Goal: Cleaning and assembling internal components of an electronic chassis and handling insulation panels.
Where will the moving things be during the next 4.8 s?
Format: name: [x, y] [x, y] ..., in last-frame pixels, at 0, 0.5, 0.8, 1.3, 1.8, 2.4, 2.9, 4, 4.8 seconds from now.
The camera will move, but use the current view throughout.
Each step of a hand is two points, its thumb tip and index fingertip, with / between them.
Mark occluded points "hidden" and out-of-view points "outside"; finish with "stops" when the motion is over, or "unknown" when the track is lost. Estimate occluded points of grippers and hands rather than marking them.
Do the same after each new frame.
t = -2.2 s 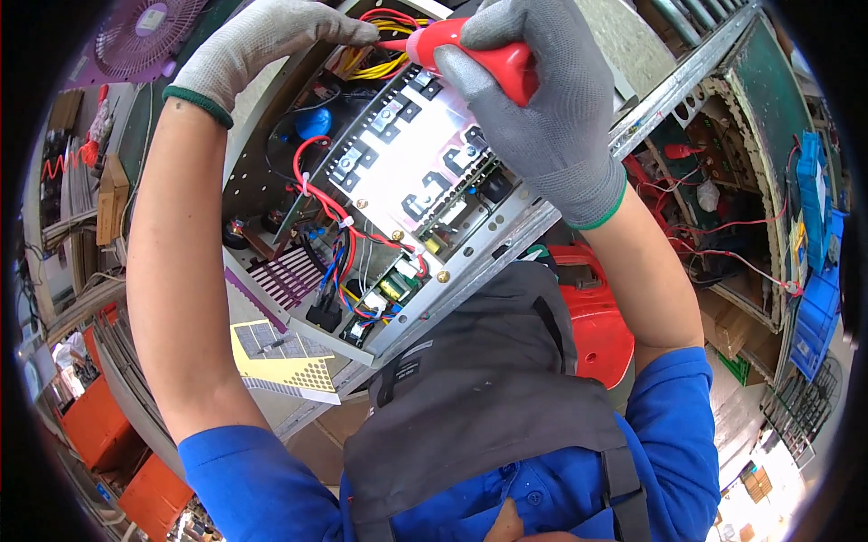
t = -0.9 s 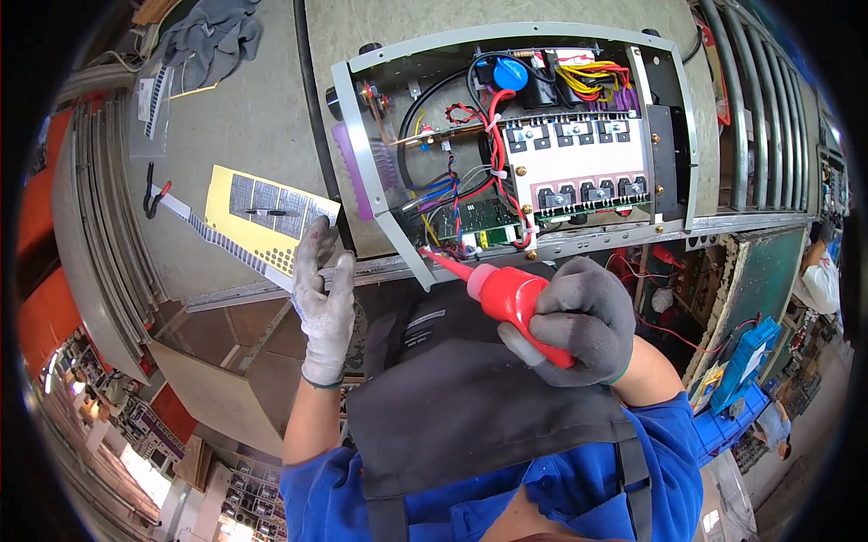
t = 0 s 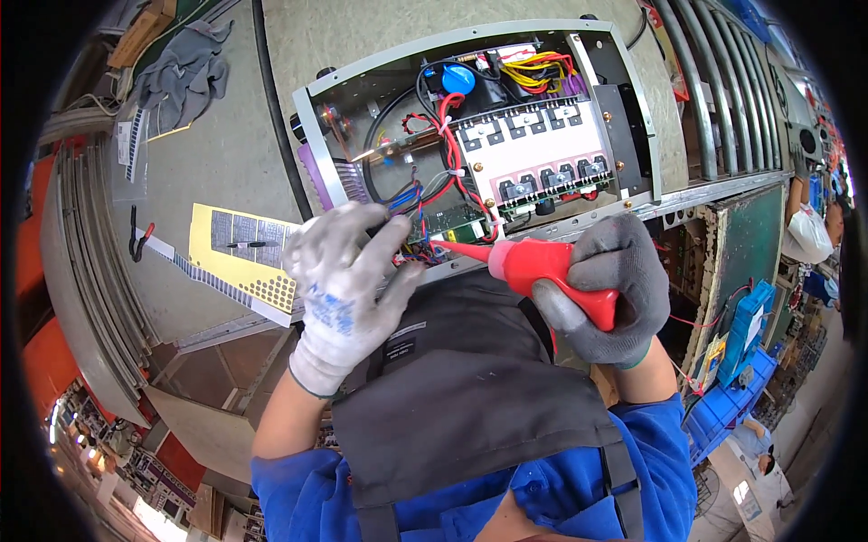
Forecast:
red glue bottle: [545, 268] [564, 265] [606, 264] [581, 261] [599, 265] [574, 288] [660, 252] outside outside
open metal electronic chassis: [477, 142] [477, 142] [477, 142] [477, 142] [477, 142] [477, 142] [493, 134] outside outside
left hand: [403, 268]/[399, 224] [422, 264]/[418, 235] [439, 258]/[440, 217] [465, 241]/[448, 216] [465, 244]/[452, 228] [455, 242]/[447, 219] [455, 270]/[463, 243] [512, 7]/outside [526, 1]/outside
right hand: [540, 288]/[578, 282] [560, 282]/[596, 271] [607, 277]/[643, 271] [566, 278]/[604, 274] [584, 279]/[627, 276] [559, 301]/[598, 304] [692, 254]/[679, 248] outside/[735, 15] outside

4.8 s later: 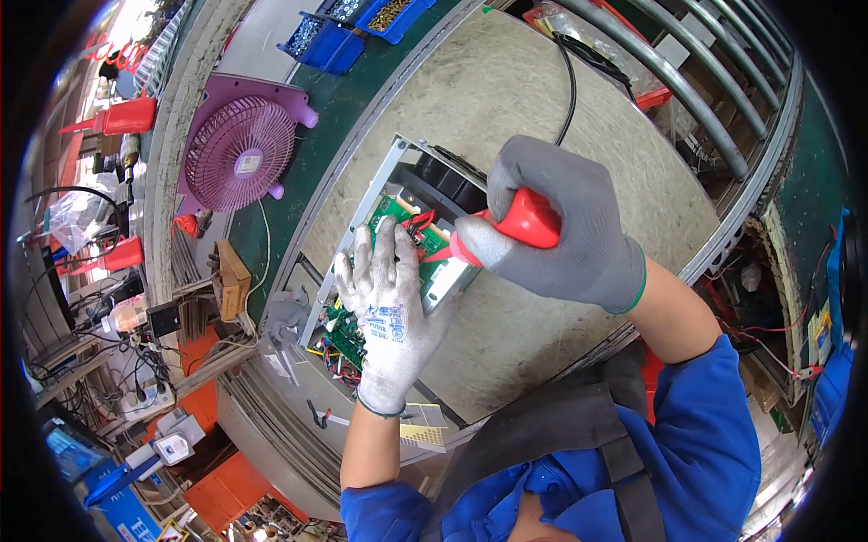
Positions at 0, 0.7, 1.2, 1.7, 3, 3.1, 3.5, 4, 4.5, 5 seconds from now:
red glue bottle: [513, 225] [443, 167] [395, 144] [555, 174] [350, 349] [348, 344] [344, 304] [330, 374] [342, 378] [301, 376]
left hand: [445, 292]/[401, 231] [450, 307]/[405, 255] [440, 305]/[400, 256] [462, 320]/[390, 272] [418, 364]/[384, 363] [406, 366]/[384, 358] [387, 377]/[349, 359] [365, 369]/[341, 348] [363, 365]/[328, 346] [362, 363]/[332, 344]
right hand: [475, 221]/[513, 214] [429, 185]/[441, 155] [365, 147]/[385, 119] [566, 123]/[551, 121] [355, 352]/[349, 349] [355, 352]/[346, 348] [322, 291]/[339, 272] [345, 394]/[334, 393] [364, 408]/[344, 408] [303, 372]/[291, 375]

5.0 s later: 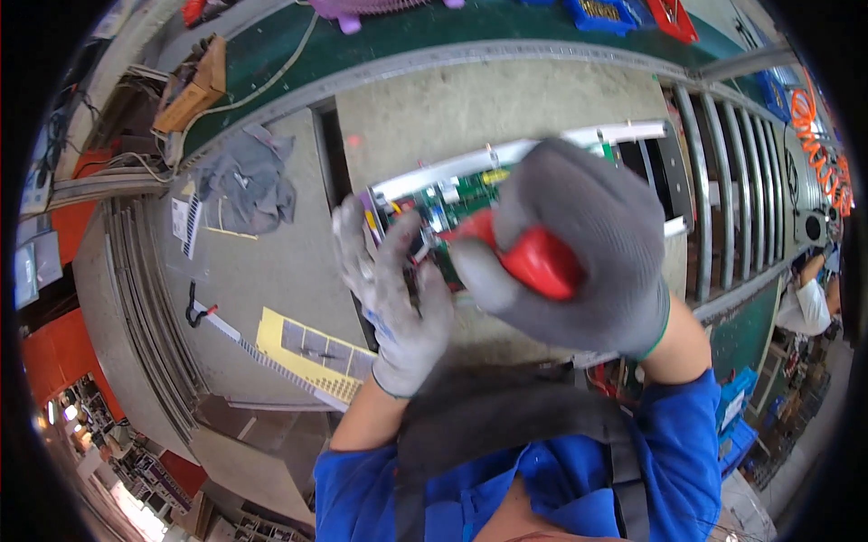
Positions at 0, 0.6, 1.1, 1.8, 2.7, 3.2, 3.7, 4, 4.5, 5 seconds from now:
red glue bottle: [522, 251] [540, 279] [539, 301] [589, 235] [512, 191] [519, 188] [535, 182] [532, 178] [516, 208] [496, 192]
open metal electronic chassis: [515, 203] [515, 203] [515, 203] [514, 138] stops
left hand: [422, 271]/[409, 223] [420, 266]/[402, 220] [414, 265]/[404, 219] [386, 117]/[390, 84] [389, 106]/[390, 76] [377, 94]/[389, 75] [378, 95]/[388, 75] [377, 95]/[389, 76] [384, 82]/[383, 55] [381, 86]/[379, 54]
right hand: [482, 243]/[520, 239] [486, 267]/[532, 257] [497, 294]/[530, 280] [623, 230]/[655, 249] [519, 189]/[563, 211] [525, 180]/[572, 202] [550, 179]/[583, 200] [544, 176]/[589, 196] [529, 197]/[560, 211] [508, 181]/[532, 193]

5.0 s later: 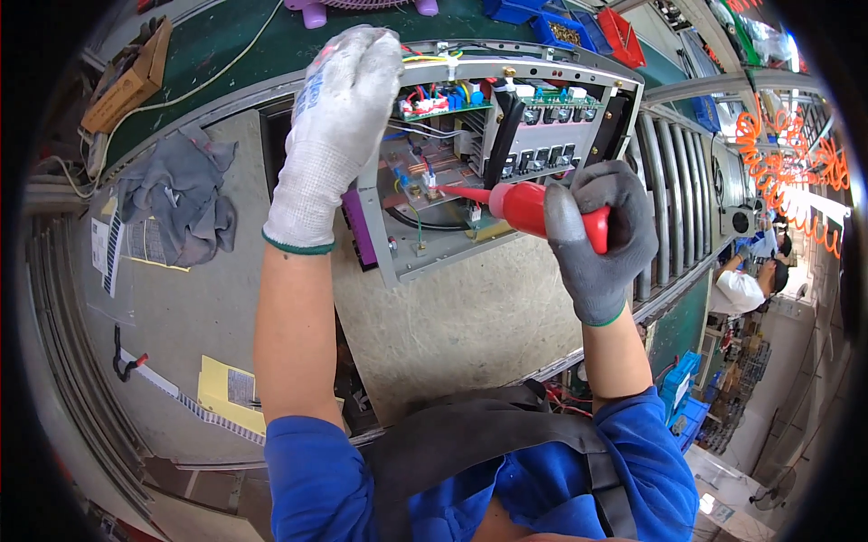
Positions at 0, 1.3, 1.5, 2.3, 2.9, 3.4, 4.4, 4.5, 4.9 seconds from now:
red glue bottle: [536, 210] [681, 320] [697, 335] [668, 336] [603, 280] [551, 249] [487, 251] [445, 255] [433, 255]
open metal electronic chassis: [491, 149] [500, 205] [500, 205] [500, 205] [487, 148] [492, 159] [522, 161] [521, 153] [541, 149]
left hand: [383, 79]/[394, 41] [435, 339]/[403, 298] [426, 317]/[405, 306] [463, 337]/[439, 328] [421, 23]/[417, 14] [453, 11]/[436, 34] [438, 43]/[436, 39] [445, 50]/[444, 47] [472, 51]/[466, 44]
right hand: [548, 199]/[577, 212] [680, 290]/[666, 282] [689, 298]/[676, 288] [661, 316]/[647, 313] [608, 263]/[625, 273] [566, 239]/[590, 251] [531, 230]/[559, 243] [511, 222]/[536, 233] [507, 218]/[528, 227]

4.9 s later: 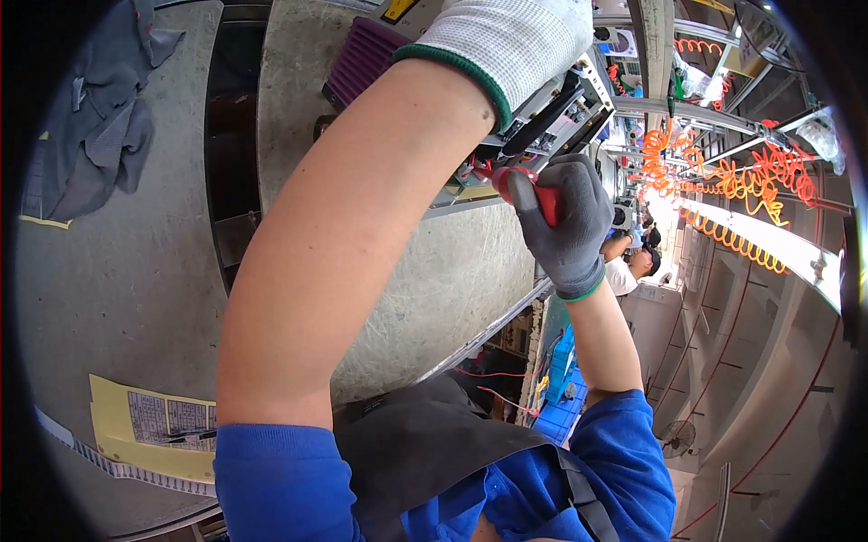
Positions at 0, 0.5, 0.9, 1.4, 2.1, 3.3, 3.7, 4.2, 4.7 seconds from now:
red glue bottle: [529, 191] [532, 190] [538, 204] [547, 212] [589, 223] [64, 219] [54, 272] stops
open metal electronic chassis: [522, 122] [512, 118] [502, 119] [503, 124] [496, 127] [491, 183] stops
black power cord: hidden hidden hidden hidden hidden hidden [604, 201] [551, 185] [543, 164]
left hand: [567, 24]/[544, 14] [563, 27]/[533, 17] [546, 15]/[528, 16] [538, 16]/[526, 17] [522, 8]/outside [98, 221]/[55, 221] [483, 154]/[468, 59] [280, 90]/outside [136, 218]/[108, 186]
right hand: [517, 176]/[544, 186] [518, 177]/[545, 189] [525, 191]/[554, 204] [529, 199]/[559, 212] [614, 209]/[607, 211] [449, 356]/[432, 345] [574, 210]/[568, 193] [546, 160]/[537, 162] [539, 171]/[531, 169]

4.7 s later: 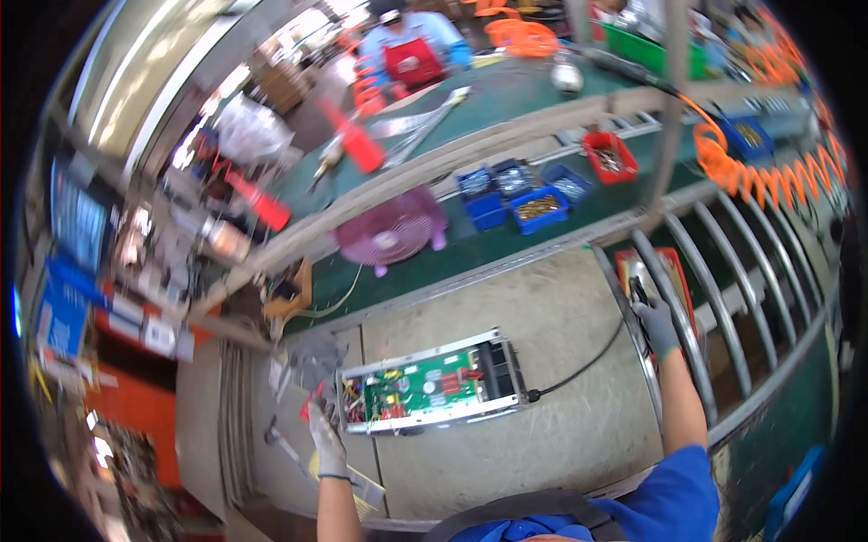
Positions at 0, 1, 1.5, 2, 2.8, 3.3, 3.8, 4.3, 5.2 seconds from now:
open metal electronic chassis: [427, 386] [473, 439] [433, 522] outside outside outside outside stops
black power cord: [637, 295] [549, 309] [461, 414] outside outside outside [217, 523] [223, 533] outside
left hand: [310, 407]/[316, 399] [402, 464]/[414, 456] [385, 535]/[398, 522] outside outside outside outside outside outside
right hand: [630, 308]/[632, 308] [534, 320]/[531, 329] [429, 443]/[444, 451] outside outside outside [216, 533]/[216, 533] outside/[225, 536] outside

